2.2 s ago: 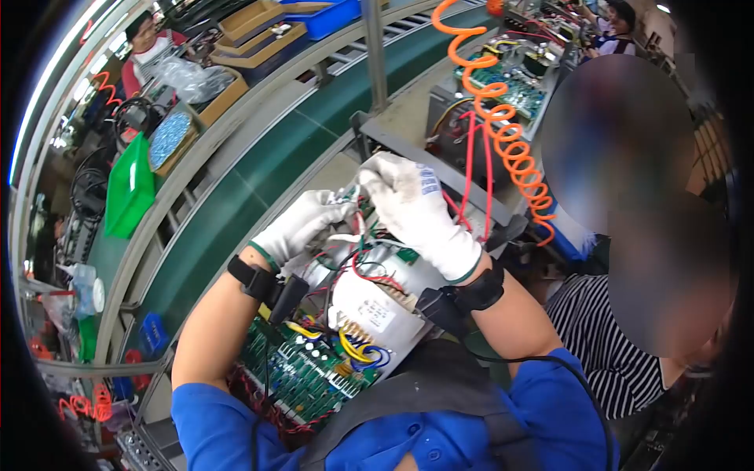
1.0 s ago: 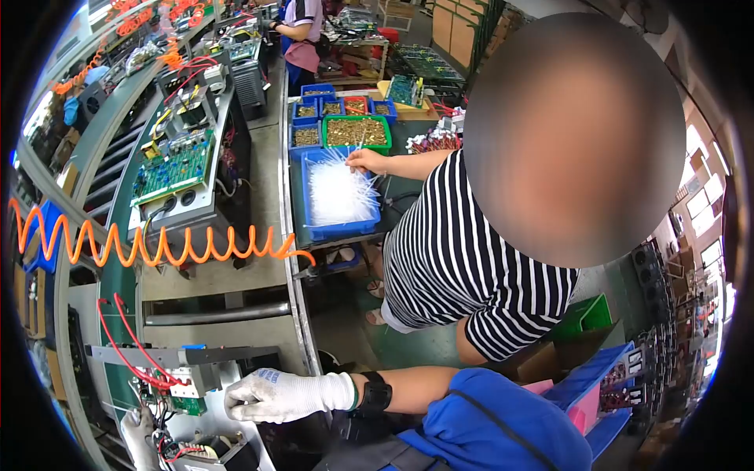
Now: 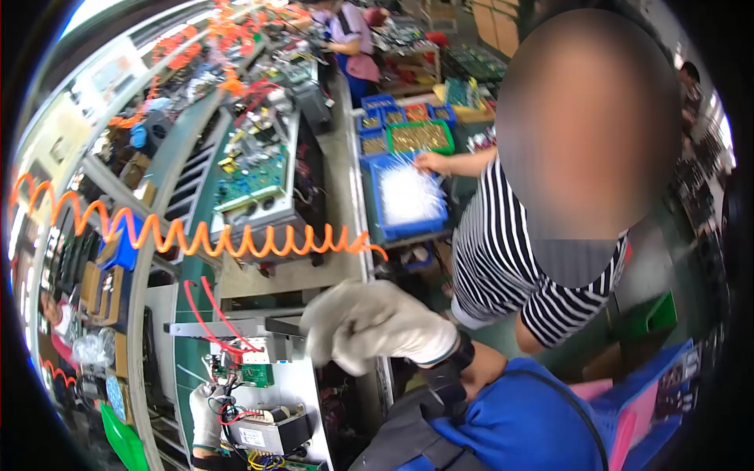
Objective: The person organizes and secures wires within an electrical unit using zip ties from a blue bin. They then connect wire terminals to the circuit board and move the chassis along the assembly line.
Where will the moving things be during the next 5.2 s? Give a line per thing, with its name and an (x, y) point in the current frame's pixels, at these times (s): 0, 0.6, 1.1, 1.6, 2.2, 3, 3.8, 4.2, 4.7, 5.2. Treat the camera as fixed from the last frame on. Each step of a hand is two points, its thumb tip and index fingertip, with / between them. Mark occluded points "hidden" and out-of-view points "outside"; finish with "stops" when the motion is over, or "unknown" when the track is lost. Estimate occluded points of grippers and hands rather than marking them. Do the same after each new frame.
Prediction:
white zip tie: (191, 373) (187, 377) (179, 379) (179, 383) (182, 381) (184, 381) hidden hidden (192, 365) (191, 367)
bundle of red, black and white wires: (222, 394) (221, 401) (217, 409) (217, 415) (221, 416) (223, 413) (223, 386) (223, 393) stops
left hand: (220, 386)/(223, 392) (220, 392)/(216, 395) (215, 392)/(213, 395) (211, 392)/(211, 397) (213, 392)/(213, 395) (213, 391)/(212, 394) (216, 382)/(212, 388) (217, 385)/(216, 379) (212, 387)/(216, 389) (219, 401)/(207, 386)
right hand: (353, 359)/(303, 326) (344, 355)/(335, 351) (373, 340)/(370, 338) (364, 344)/(363, 343) (369, 362)/(372, 360) (398, 356)/(392, 348) (362, 370)/(357, 364) (198, 388)/(197, 376) (247, 401)/(225, 381) (354, 368)/(349, 365)

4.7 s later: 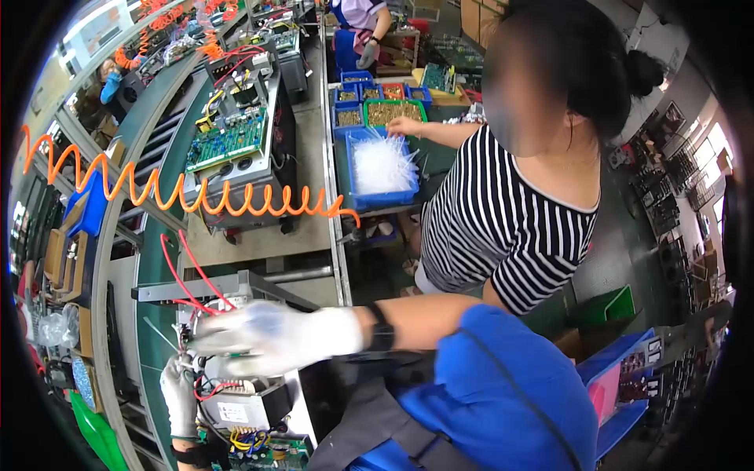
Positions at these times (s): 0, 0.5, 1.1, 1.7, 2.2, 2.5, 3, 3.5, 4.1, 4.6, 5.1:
bunch of white zip ties: hidden hidden hidden hidden hidden hidden (175, 353) hidden hidden (158, 380) (183, 413)
white zip tie: (161, 336) (161, 337) (152, 337) hidden hidden hidden (154, 322) (141, 352) (139, 389) hidden hidden
bundle of red, black and white wires: (194, 374) (196, 371) (187, 378) (188, 372) (190, 366) (190, 362) (195, 361) (200, 371) (200, 371) (202, 378) (212, 388)
left hand: (184, 359)/(187, 362) (192, 375)/(178, 359) (179, 374)/(167, 355) (207, 363)/(193, 345) (185, 342)/(180, 331) (187, 353)/(187, 345) (185, 353)/(191, 359) (148, 357)/(152, 351) (116, 398)/(118, 385) (156, 382)/(175, 384) (183, 412)/(184, 407)
right hand: (232, 367)/(206, 345) (333, 331)/(327, 329) (377, 171)/(382, 144) (387, 316)/(382, 314) (374, 328)/(369, 327) (330, 347)/(321, 345) (163, 341)/(168, 335) (137, 348)/(122, 332) (113, 361)/(114, 358) (193, 363)/(189, 359) (196, 381)/(203, 372)

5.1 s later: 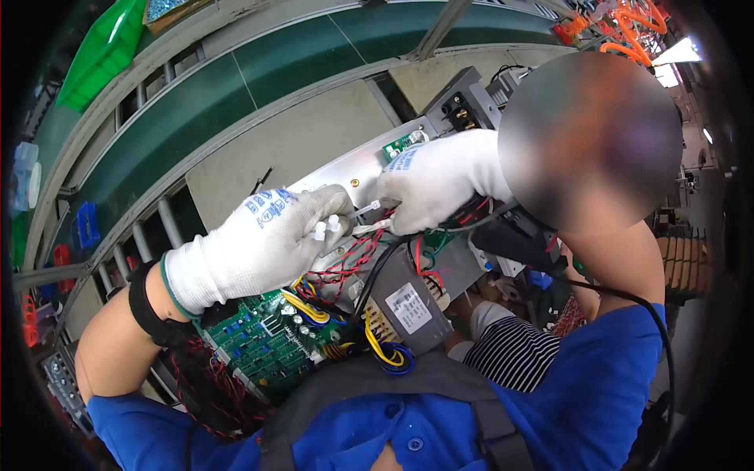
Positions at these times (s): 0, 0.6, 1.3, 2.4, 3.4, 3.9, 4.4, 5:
bunch of white zip ties: (326, 226) (312, 224) hidden hidden (346, 348) (339, 334) (327, 285) (343, 247)
white zip tie: (366, 208) hidden hidden hidden hidden hidden (366, 281) (371, 247)
bundle of red, black and white wires: (375, 235) (369, 229) (452, 256) (452, 256) (400, 247) (376, 229) (372, 220) (354, 216)
left hand: (332, 229)/(340, 224) (316, 230)/(329, 212) (392, 308)/(394, 280) (417, 324)/(410, 304) (351, 357)/(353, 333) (338, 322)/(351, 310) (335, 294)/(336, 288) (350, 270)/(335, 277)
right hand: (398, 227)/(398, 218) (379, 258)/(381, 225) (515, 381)/(508, 364) (520, 335)/(513, 321) (468, 242)/(425, 193) (419, 251)/(393, 225) (409, 261)/(396, 244) (379, 241)/(395, 227)

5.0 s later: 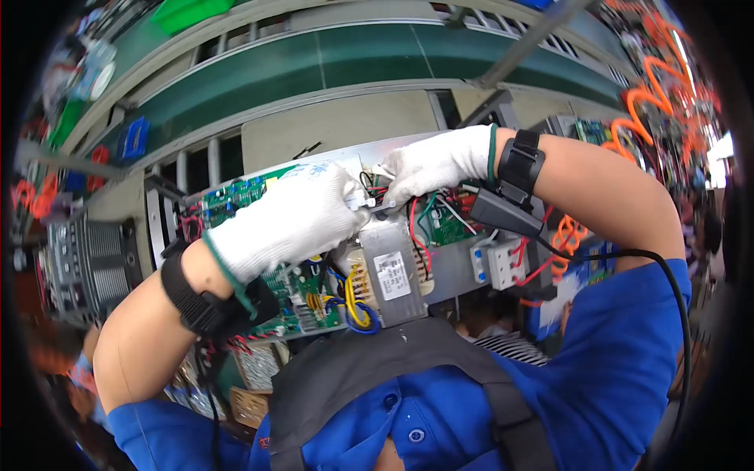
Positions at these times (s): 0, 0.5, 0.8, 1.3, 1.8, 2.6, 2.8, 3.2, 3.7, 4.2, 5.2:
bunch of white zip ties: (357, 200) (348, 209) (358, 205) (361, 184) (351, 175) hidden hidden hidden (333, 202) (352, 224) (352, 165)
white zip tie: (379, 208) (375, 208) (378, 200) (384, 186) hidden hidden hidden hidden hidden hidden (368, 208)
bundle of red, black and white wires: (377, 188) (395, 193) (395, 201) (393, 195) hidden hidden hidden hidden (374, 206) (381, 198) (370, 205)
left hand: (356, 219)/(342, 224) (360, 218)/(341, 236) (367, 217)/(349, 229) (369, 199)/(369, 178) (365, 198)/(375, 168) (369, 219)/(372, 169) (367, 220)/(365, 184) (375, 213)/(377, 197) (348, 245)/(362, 237) (354, 242)/(361, 232) (378, 191)/(373, 145)
right hand: (389, 209)/(407, 205) (404, 184)/(413, 186) (406, 205)/(416, 194) (382, 192)/(393, 191) (378, 190)/(385, 186) (337, 172)/(351, 162) (356, 189)/(364, 178) (373, 193)/(380, 178) (389, 186)/(386, 179) (384, 180)/(386, 170) (388, 201)/(380, 187)

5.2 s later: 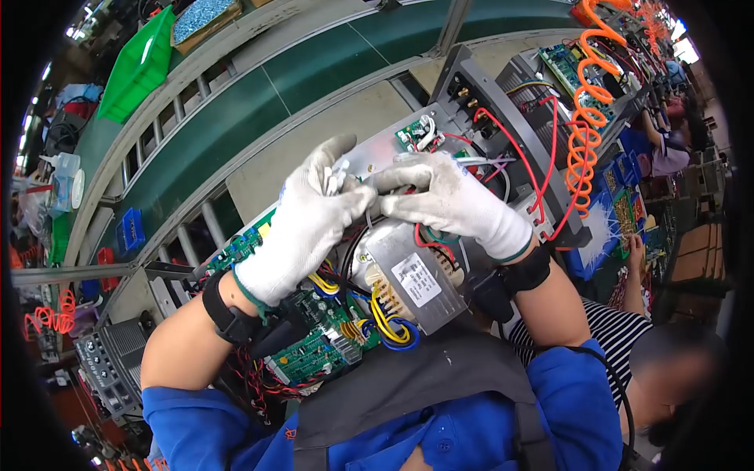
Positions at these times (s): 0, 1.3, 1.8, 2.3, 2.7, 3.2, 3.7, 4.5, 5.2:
bunch of white zip ties: (337, 178) (340, 172) (351, 175) (339, 172) (301, 153) (283, 153) (375, 232) hidden hidden
white zip tie: (369, 215) (381, 207) (377, 216) (374, 205) (362, 188) (367, 180) hidden hidden hidden
bundle of red, black and white wires: (371, 212) (378, 217) (374, 224) (364, 220) (371, 212) (375, 220) (398, 221) (381, 231) (371, 194)
left hand: (372, 194)/(351, 150) (368, 199)/(359, 163) (352, 192)/(348, 175) (351, 186)/(349, 185) (339, 148)/(339, 163) (337, 174)/(344, 170) (384, 226)/(381, 203) (365, 229)/(363, 221) (446, 435)/(484, 406)
right hand: (386, 201)/(373, 189) (391, 215)/(390, 209) (392, 216)/(377, 208) (394, 213)/(396, 209) (403, 212)/(394, 200) (403, 188)/(391, 177) (436, 210)/(420, 191) (389, 223)/(386, 216) (509, 451)/(521, 458)

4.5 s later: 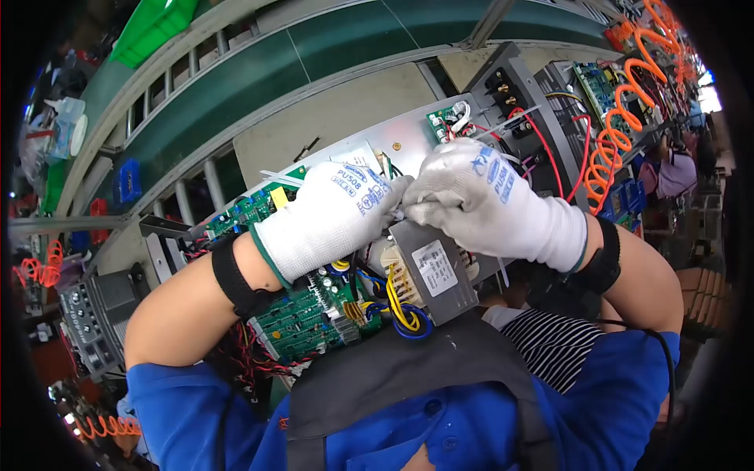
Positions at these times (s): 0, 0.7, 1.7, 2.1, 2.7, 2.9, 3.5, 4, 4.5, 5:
bunch of white zip ties: hidden hidden (521, 371) (182, 286) (287, 238) (306, 233) (349, 205) (326, 251) (332, 254) (336, 226)
white zip tie: hidden hidden (550, 365) (246, 252) (304, 259) (315, 254) (332, 265) (351, 277) (360, 279) (349, 266)
bundle of red, black and white wires: (395, 212) (391, 173) (391, 173) (391, 173) (391, 173) (391, 173) (388, 198) (379, 213) (380, 215) (365, 229)
left hand: (384, 208)/(382, 200) (444, 429)/(481, 403) (526, 376)/(523, 361) (210, 299)/(217, 269) (277, 270)/(282, 259) (292, 265)/(294, 250) (357, 259)/(345, 258) (344, 285)/(327, 289) (351, 289)/(331, 293) (338, 269)/(332, 241)
right hand: (417, 206)/(414, 198) (504, 450)/(519, 458) (568, 374)/(572, 363) (503, 376)/(506, 357) (373, 254)/(387, 229) (375, 245)/(384, 223) (381, 257)/(391, 238) (385, 271)/(383, 250) (373, 276)/(378, 258) (359, 269)/(356, 250)

